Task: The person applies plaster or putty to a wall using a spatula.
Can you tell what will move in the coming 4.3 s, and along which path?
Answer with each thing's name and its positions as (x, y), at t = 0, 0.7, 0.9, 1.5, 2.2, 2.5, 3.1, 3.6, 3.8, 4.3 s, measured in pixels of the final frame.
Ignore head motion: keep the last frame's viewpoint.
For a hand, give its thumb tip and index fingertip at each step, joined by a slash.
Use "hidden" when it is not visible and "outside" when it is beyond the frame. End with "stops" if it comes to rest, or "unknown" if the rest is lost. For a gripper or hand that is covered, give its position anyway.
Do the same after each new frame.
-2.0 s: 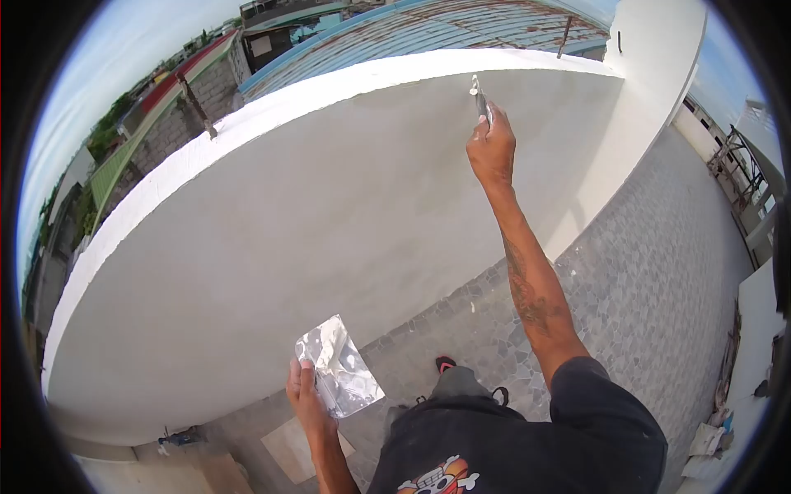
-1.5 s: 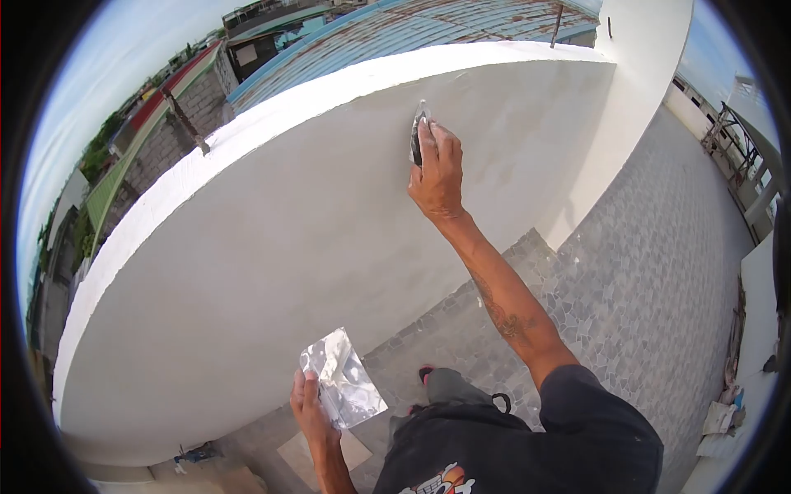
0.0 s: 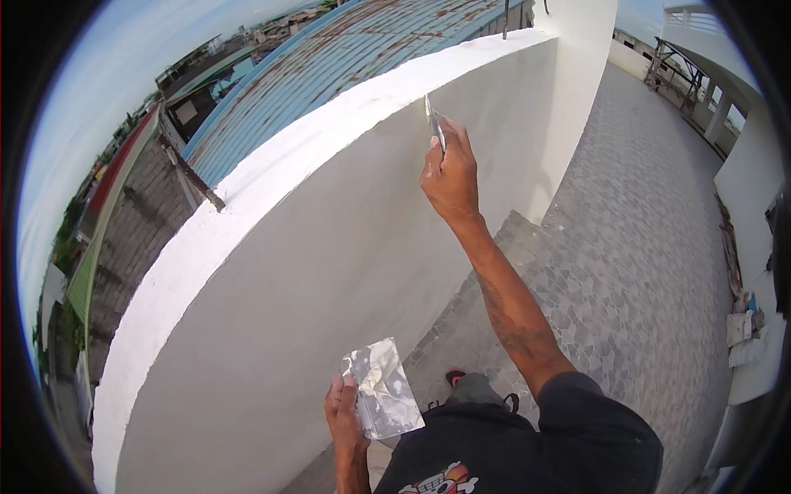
dark metal putty scraper: (434, 125) (455, 110) (430, 114) (448, 124) (429, 123) (394, 153) (413, 123) (464, 115) (437, 133) (472, 113)
right hand: (433, 144)/(435, 117) (448, 127)/(457, 96) (430, 137)/(434, 103) (449, 138)/(450, 110) (429, 151)/(435, 110) (408, 177)/(404, 136) (414, 155)/(415, 114) (459, 132)/(465, 103) (438, 157)/(441, 123) (466, 121)/(471, 102)

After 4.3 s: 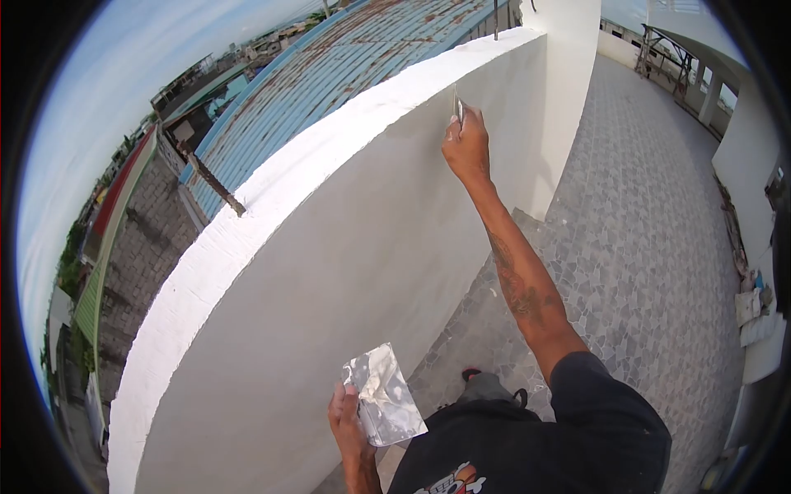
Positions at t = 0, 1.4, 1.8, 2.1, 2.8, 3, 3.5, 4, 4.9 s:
silver metal putty scraper: (384, 395) (373, 372) (385, 355) (396, 356) (353, 348) (373, 339) (403, 351) (474, 357) (535, 452)
dark metal putty scraper: (459, 112) (417, 261) (413, 339) (448, 308) (452, 338) (437, 343) (446, 349) (501, 343) (554, 420)
left hand: (350, 387)/(360, 378) (334, 364)/(347, 352) (348, 349)/(358, 332) (355, 349)/(364, 336) (338, 369)/(326, 354) (374, 370)/(348, 354) (424, 385)/(397, 366) (501, 380)/(482, 367) (575, 450)/(554, 450)
right hand: (453, 121)/(456, 101) (438, 275)/(417, 254) (428, 372)/(406, 370) (461, 324)/(440, 326) (461, 338)/(453, 332) (446, 343)/(441, 339) (449, 340)/(442, 340) (498, 334)/(488, 336) (548, 415)/(535, 423)

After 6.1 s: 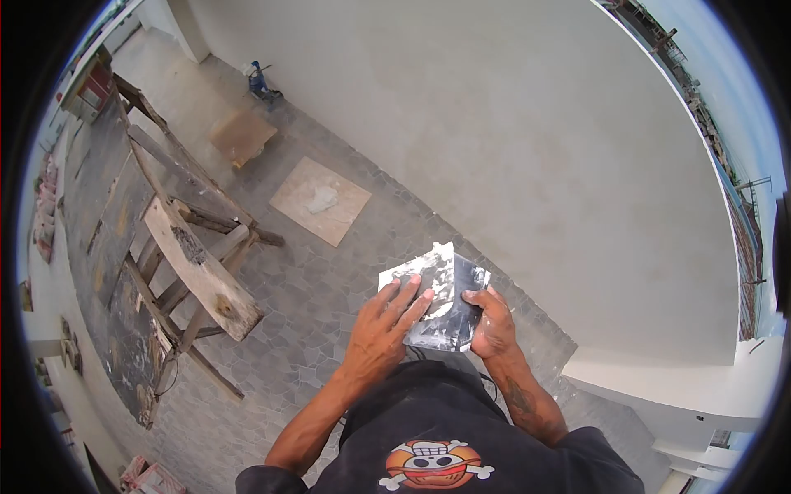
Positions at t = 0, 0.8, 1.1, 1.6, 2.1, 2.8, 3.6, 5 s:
silver metal putty scraper: (420, 279) (432, 187) (413, 193) (388, 163) (358, 163) (319, 163) (363, 148) (381, 181)
dark metal putty scraper: (451, 305) (486, 165) (469, 135) (414, 155) (434, 146) (340, 116) (387, 63) (435, 67)
left hand: (400, 325)/(429, 294) (422, 226)/(425, 196) (400, 196)/(396, 189) (381, 170)/(384, 159) (340, 161)/(345, 156) (296, 165)/(302, 159) (342, 151)/(345, 144) (360, 188)/(363, 186)
right hand: (468, 292)/(455, 277) (502, 153)/(484, 145) (483, 153)/(470, 132) (434, 171)/(402, 162) (464, 151)/(424, 149) (370, 119)/(342, 140) (392, 43)/(387, 59) (443, 87)/(442, 83)

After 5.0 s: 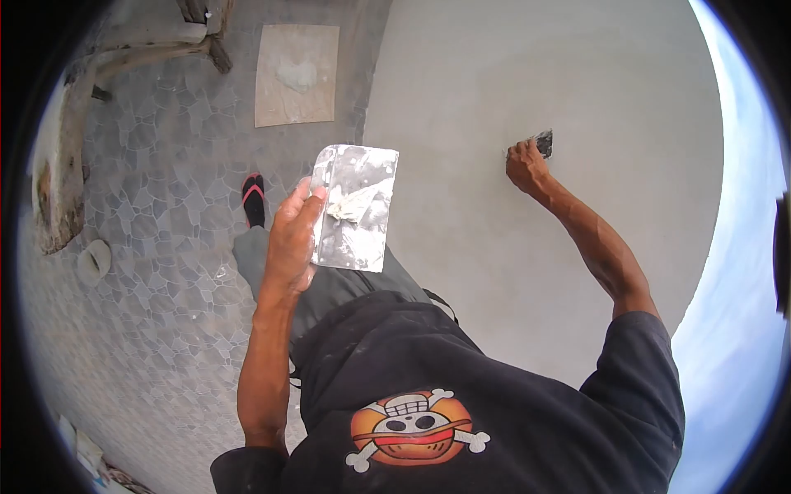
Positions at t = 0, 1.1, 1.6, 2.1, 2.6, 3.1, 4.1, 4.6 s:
silver metal putty scraper: (353, 207) (360, 207) (366, 218) (363, 215) (356, 214) (333, 213) (322, 210) (337, 212)
dark metal putty scraper: (536, 147) (455, 190) (451, 190) (466, 182) (452, 190) (503, 142) (533, 121) (544, 216)
left hand: (322, 191)/(330, 176) (326, 200)/(335, 180) (331, 211)/(344, 190) (329, 209)/(345, 193) (322, 205)/(328, 179) (303, 202)/(307, 183) (299, 195)/(297, 184) (306, 192)/(310, 177)
right hand: (515, 167)/(518, 162) (472, 206)/(461, 196) (452, 194)/(443, 184) (489, 184)/(468, 160) (471, 187)/(450, 163) (510, 138)/(507, 135) (512, 140)/(516, 143) (522, 232)/(525, 234)

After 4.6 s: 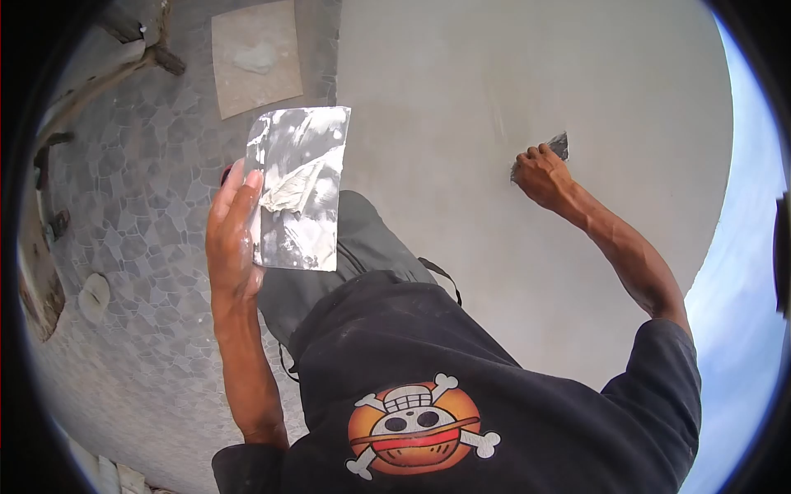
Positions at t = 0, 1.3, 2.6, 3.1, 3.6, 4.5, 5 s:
silver metal putty scraper: (298, 188) (297, 188) (300, 189) (314, 191) (310, 195) (314, 190) (317, 187)
dark metal putty scraper: (549, 152) (519, 158) (521, 77) (549, 130) (507, 48) (527, 46) (545, 118)
right hand: (527, 172)/(530, 173) (499, 181)/(503, 179) (508, 87)/(510, 90) (535, 150)/(537, 149) (494, 59)/(497, 62) (516, 58)/(521, 64) (538, 127)/(537, 127)

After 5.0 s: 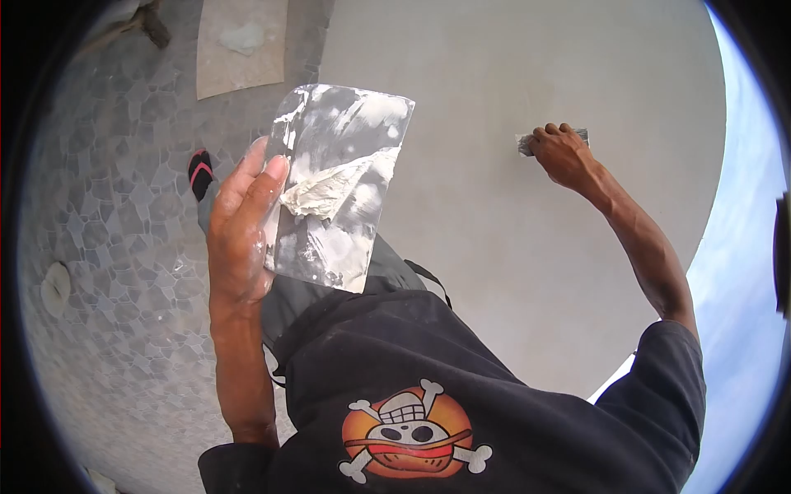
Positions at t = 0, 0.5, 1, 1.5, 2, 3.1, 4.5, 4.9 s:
dark metal putty scraper: (552, 141) (544, 147) (547, 90) (558, 59) (516, 133) (593, 53) (549, 171) (569, 39)
left hand: (271, 162)/(271, 144) (270, 169)/(274, 148) (266, 174)/(268, 153) (267, 175)/(267, 155) (267, 174)/(260, 156) (268, 166)/(269, 149) (272, 162)/(277, 142) (273, 164)/(277, 147)
right hand: (544, 148)/(543, 148) (528, 161)/(532, 160) (529, 99)/(531, 96) (545, 60)/(545, 61) (504, 141)/(507, 140) (584, 57)/(584, 58) (541, 177)/(539, 172) (562, 44)/(564, 47)

